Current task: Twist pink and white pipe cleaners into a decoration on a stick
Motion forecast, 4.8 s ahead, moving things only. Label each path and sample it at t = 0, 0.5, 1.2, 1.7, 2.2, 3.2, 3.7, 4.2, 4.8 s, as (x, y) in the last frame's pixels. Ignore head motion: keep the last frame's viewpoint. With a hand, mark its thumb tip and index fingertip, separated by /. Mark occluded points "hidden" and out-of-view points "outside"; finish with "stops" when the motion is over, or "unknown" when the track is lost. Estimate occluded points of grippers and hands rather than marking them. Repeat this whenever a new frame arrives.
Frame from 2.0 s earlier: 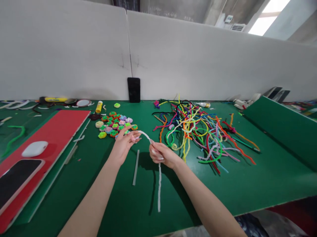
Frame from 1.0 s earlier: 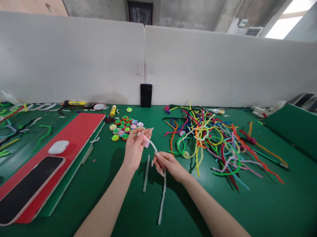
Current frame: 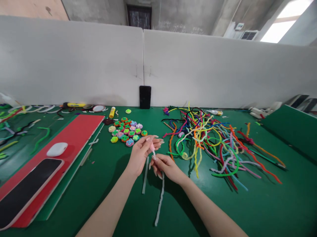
white pipe cleaner: (163, 178) (164, 176) (164, 174) (164, 179) (169, 181) (171, 164) (170, 164) (172, 168) (170, 175)
coiled pink pipe cleaner: (152, 147) (155, 151) (155, 150) (156, 151) (160, 152) stops
left hand: (153, 140)/(156, 136) (159, 144)/(161, 141) (156, 142)/(157, 140) (156, 141)/(157, 139) (157, 143)/(164, 140) (154, 142)/(156, 141) (156, 142)/(156, 142) (160, 146)/(159, 148) (154, 141)/(158, 144)
right hand: (155, 157)/(152, 165) (156, 155)/(154, 164) (157, 156)/(153, 160) (159, 154)/(153, 161) (164, 153)/(161, 163) (161, 154)/(159, 149) (164, 154)/(161, 149) (160, 152)/(155, 152) (160, 150)/(158, 157)

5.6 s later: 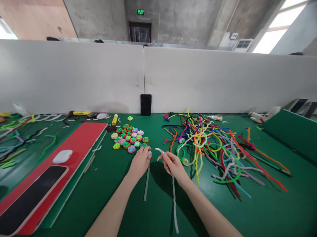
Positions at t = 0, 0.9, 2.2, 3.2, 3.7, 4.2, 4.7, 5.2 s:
white pipe cleaner: (173, 181) (174, 183) (171, 184) (174, 174) (175, 174) (175, 175) (176, 173) (176, 172)
coiled pink pipe cleaner: (165, 157) (153, 149) (151, 149) (155, 153) (154, 152) (157, 152) stops
left hand: (151, 154)/(153, 151) (152, 146)/(153, 143) (152, 146)/(150, 144) (154, 148)/(153, 151) (152, 145)/(153, 151) (156, 148)/(155, 149) (155, 147)/(152, 149) (152, 146)/(151, 147)
right hand: (163, 153)/(161, 159) (163, 155)/(160, 160) (158, 159)/(153, 163) (165, 161)/(157, 152) (164, 160)/(158, 150) (164, 159)/(158, 152) (164, 158)/(159, 151) (165, 157)/(160, 149)

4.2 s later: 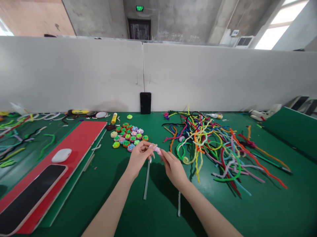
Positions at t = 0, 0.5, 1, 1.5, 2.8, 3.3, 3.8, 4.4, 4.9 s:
right hand: (164, 157)/(157, 150) (164, 157)/(158, 149) (165, 156)/(159, 148) (161, 158)/(158, 149) (160, 157)/(156, 161) (159, 156)/(155, 156) (163, 156)/(161, 152) stops

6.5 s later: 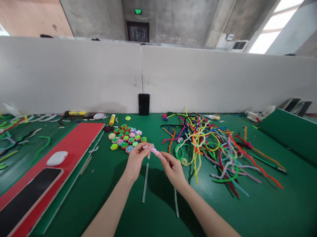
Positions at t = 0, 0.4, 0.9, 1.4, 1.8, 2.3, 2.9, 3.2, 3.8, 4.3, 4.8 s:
white pipe cleaner: (172, 174) (174, 173) (173, 172) (172, 173) (171, 174) (162, 175) (163, 167) (162, 167) (164, 164) (164, 166) (163, 170)
coiled pink pipe cleaner: (155, 151) (156, 151) (156, 150) (155, 151) (155, 150) (148, 151) (147, 154) (145, 152) (147, 151) (149, 146) (149, 139)
left hand: (151, 148)/(152, 145) (153, 149)/(153, 145) (148, 145)/(150, 143) (147, 144)/(149, 144) (148, 145)/(151, 142) (138, 141)/(138, 140) (136, 140)/(137, 139) (131, 140)/(133, 136) (134, 139)/(137, 134) (149, 145)/(134, 132) (159, 152)/(140, 133)
right hand: (161, 157)/(157, 155) (162, 156)/(158, 152) (161, 157)/(158, 156) (162, 155)/(156, 161) (162, 155)/(156, 159) (155, 165)/(152, 162) (155, 162)/(151, 159) (157, 161)/(155, 162) (161, 154)/(155, 164) (161, 156)/(159, 164) (162, 157)/(160, 167)

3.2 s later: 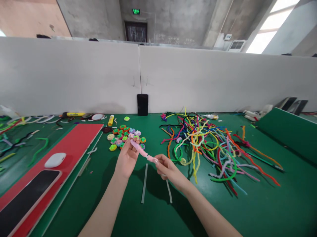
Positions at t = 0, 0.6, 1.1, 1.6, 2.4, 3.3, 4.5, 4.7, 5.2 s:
white pipe cleaner: (161, 167) (163, 165) (163, 166) (162, 170) (158, 171) (143, 172) (178, 182) (175, 163) (157, 149)
coiled pink pipe cleaner: (144, 153) (146, 151) (148, 147) (148, 139) (153, 142) (167, 150) (176, 158) (173, 154) (164, 166)
left hand: (130, 141)/(131, 137) (133, 139)/(136, 135) (148, 145)/(133, 133) (158, 153)/(138, 134) (158, 152)/(155, 141) (162, 157)/(162, 159) (176, 179)/(182, 176) (170, 164)/(173, 167) (161, 154)/(162, 156)
right hand: (156, 161)/(155, 162) (160, 155)/(154, 164) (160, 156)/(158, 164) (161, 157)/(159, 167) (157, 159)/(156, 172) (176, 145)/(169, 140) (178, 143)/(175, 142) (176, 144)/(172, 143) (166, 149)/(161, 150)

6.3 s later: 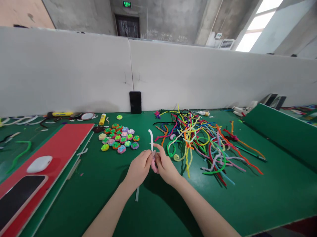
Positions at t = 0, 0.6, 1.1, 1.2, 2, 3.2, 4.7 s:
white pipe cleaner: (152, 148) (154, 147) (158, 150) (157, 150) (159, 151) (163, 143) (138, 143)
coiled pink pipe cleaner: (155, 167) (156, 171) (156, 175) (156, 174) (162, 176) (163, 165) (161, 147)
left hand: (153, 154)/(152, 163) (153, 156)/(152, 164) (157, 158)/(157, 167) (157, 159)/(158, 168) (159, 165)/(158, 174) (159, 160)/(158, 165) (155, 155)/(158, 154)
right hand: (156, 157)/(151, 147) (158, 152)/(151, 149) (156, 154)/(151, 146) (156, 155)/(151, 146) (158, 151)/(150, 154) (164, 143)/(158, 148) (157, 151)/(153, 156)

